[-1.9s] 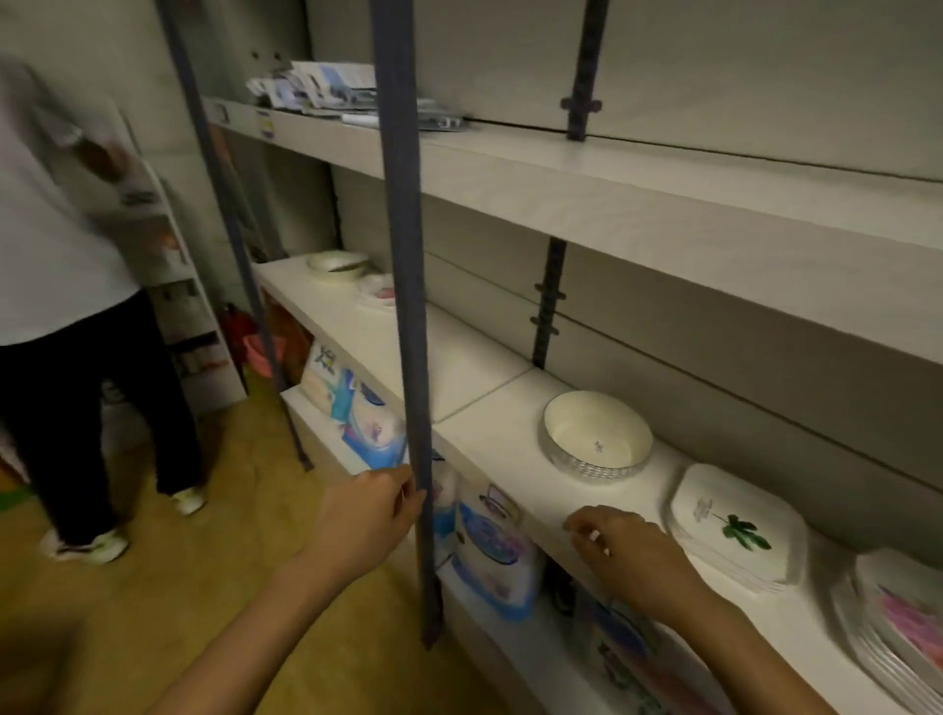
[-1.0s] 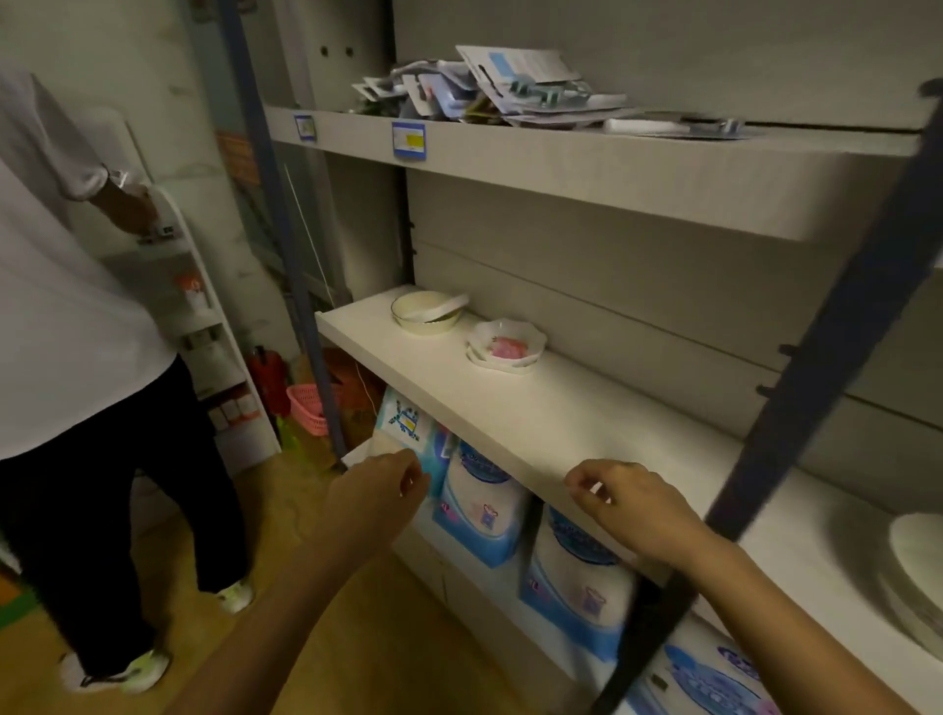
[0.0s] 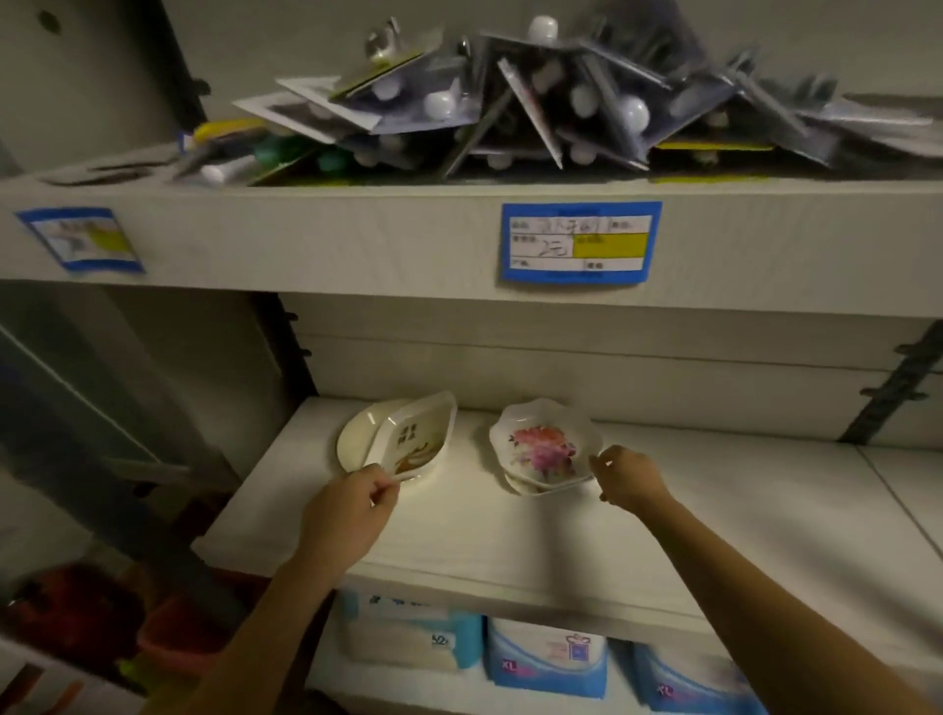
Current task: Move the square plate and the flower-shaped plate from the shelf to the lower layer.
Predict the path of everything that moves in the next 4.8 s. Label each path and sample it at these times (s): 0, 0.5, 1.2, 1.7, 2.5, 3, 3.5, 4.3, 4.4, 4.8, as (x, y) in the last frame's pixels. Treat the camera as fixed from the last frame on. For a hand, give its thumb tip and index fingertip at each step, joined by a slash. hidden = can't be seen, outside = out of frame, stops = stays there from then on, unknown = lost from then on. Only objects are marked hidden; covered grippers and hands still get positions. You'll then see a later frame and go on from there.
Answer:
flower-shaped plate with pink peonies: (544, 444) (544, 444) (590, 463) (614, 460) outside outside outside outside outside outside
square plate with soup bowl picture: (413, 436) (413, 436) (414, 439) (417, 426) (766, 597) outside outside outside outside outside
left hand: (394, 479)/(392, 495) (360, 467)/(354, 482) (379, 448)/(370, 450) (366, 408)/(362, 406) (715, 552)/(725, 533) outside outside outside outside outside
right hand: (591, 454)/(598, 468) (595, 467)/(597, 471) (659, 480)/(657, 481) (691, 485)/(685, 486) outside outside outside outside outside outside

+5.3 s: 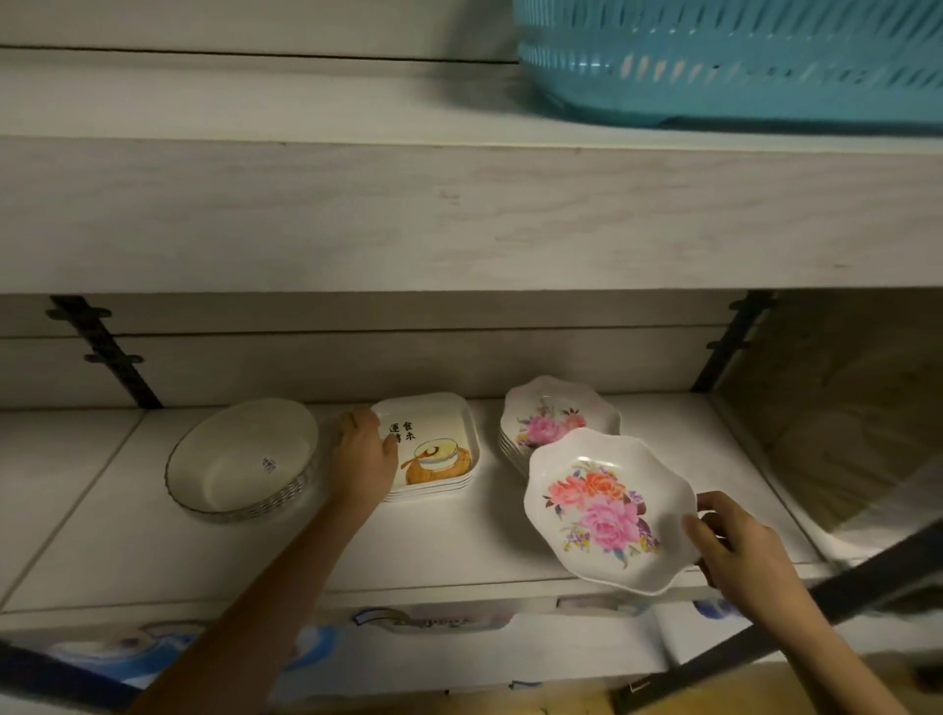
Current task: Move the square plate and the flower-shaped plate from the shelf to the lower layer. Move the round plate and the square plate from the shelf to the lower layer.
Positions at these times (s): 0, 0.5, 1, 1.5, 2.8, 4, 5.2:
flower-shaped plate with pink peonies: (611, 510) (575, 418) (567, 421) stops
left hand: (390, 433)/(372, 421) (412, 461)/(394, 448) (386, 488)/(366, 480) (314, 561)/(317, 557) outside outside outside
right hand: (679, 518)/(677, 509) (633, 406)/(631, 412) (611, 424)/(619, 401) (510, 442)/(503, 439) outside outside outside

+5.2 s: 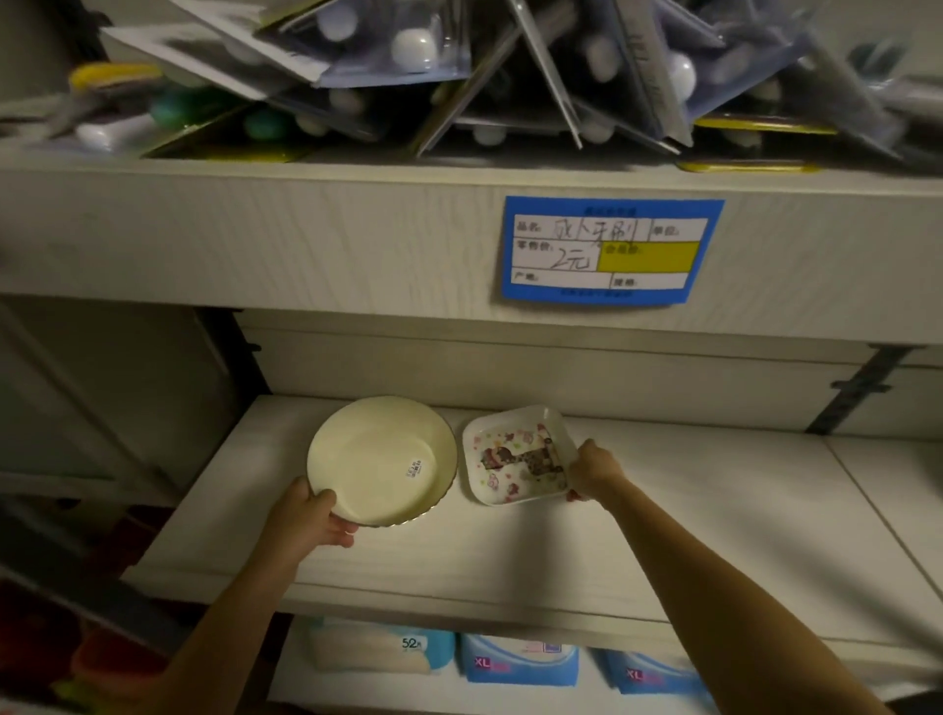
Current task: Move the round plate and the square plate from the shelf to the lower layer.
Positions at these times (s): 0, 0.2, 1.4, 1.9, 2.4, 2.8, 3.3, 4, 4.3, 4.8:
round cream plate: (382, 460) (405, 453) outside outside outside outside outside outside outside outside
square plate with giraffe picture: (519, 456) (557, 473) outside outside outside outside outside outside stops
left hand: (329, 500)/(334, 487) (349, 483)/(355, 469) outside outside outside outside outside outside outside outside
right hand: (567, 481)/(580, 461) (618, 489)/(611, 481) outside outside outside outside outside outside outside outside

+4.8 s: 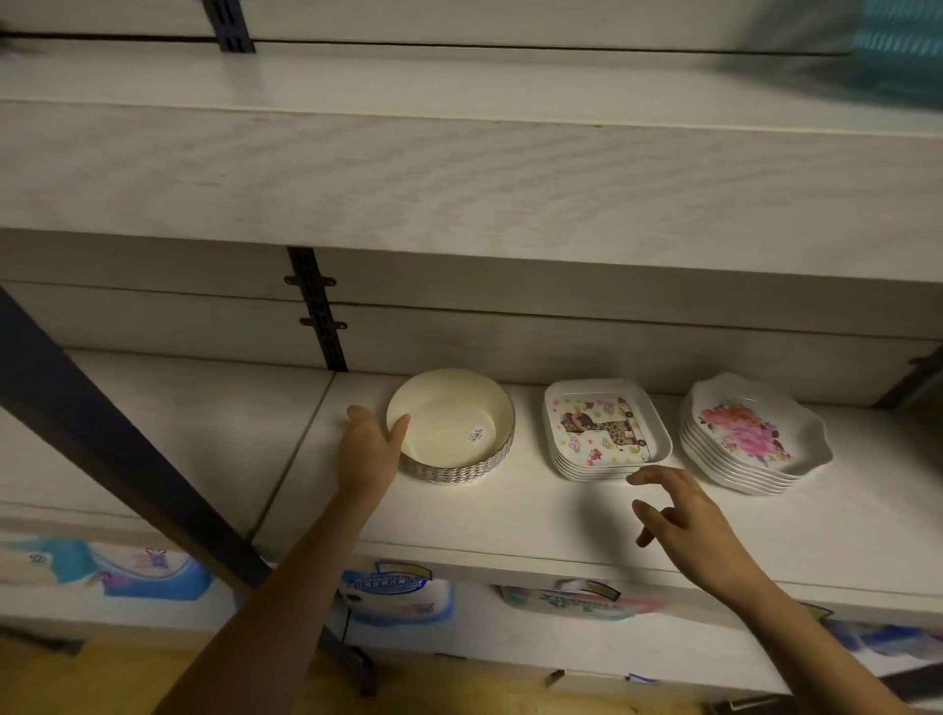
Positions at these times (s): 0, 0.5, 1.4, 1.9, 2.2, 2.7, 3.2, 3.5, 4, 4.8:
round cream plate: (451, 419) (451, 419) (424, 439) (414, 443) stops
square plate with giraffe picture: (604, 425) (604, 425) (604, 425) (604, 425) (604, 425) (604, 425) (605, 430) (595, 465) (589, 471) (589, 471)
stack of round cream plates: (452, 463) (452, 463) (423, 491) (412, 495) stops
stack of white square plates: (601, 466) (601, 466) (601, 466) (601, 466) (601, 466) (601, 466) (602, 474) (591, 513) stops
left hand: (405, 415)/(372, 421) (386, 406)/(376, 423) (361, 445)/(363, 438) (355, 459)/(356, 454) (388, 430)/(378, 396) (546, 436)/(533, 423) (559, 448)/(562, 424) (543, 481)/(548, 456) (544, 471)/(524, 436) (708, 423)/(707, 422)
right hand: (634, 499)/(624, 478) (544, 467)/(540, 463) (468, 451)/(470, 445) (441, 472)/(456, 451) (524, 455)/(523, 443) (697, 436)/(687, 422) (655, 459)/(645, 451) (645, 496)/(636, 482) (670, 489)/(666, 478) (848, 438)/(837, 430)

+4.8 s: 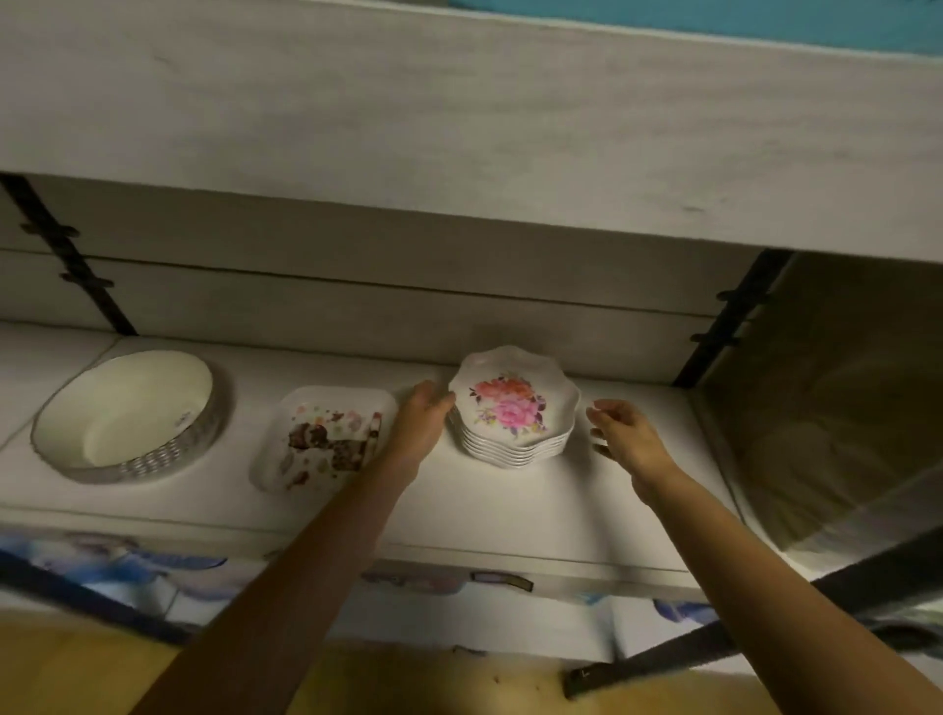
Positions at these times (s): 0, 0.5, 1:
flower-shaped plate with pink peonies: (513, 397) (516, 405) (519, 447)
stack of flower-shaped plates: (513, 444) (513, 455) (514, 496)
left hand: (451, 393)/(458, 393) (466, 407)/(468, 391) (463, 444)/(461, 425)
right hand: (585, 411)/(591, 404) (564, 417)/(560, 403) (572, 462)/(566, 443)

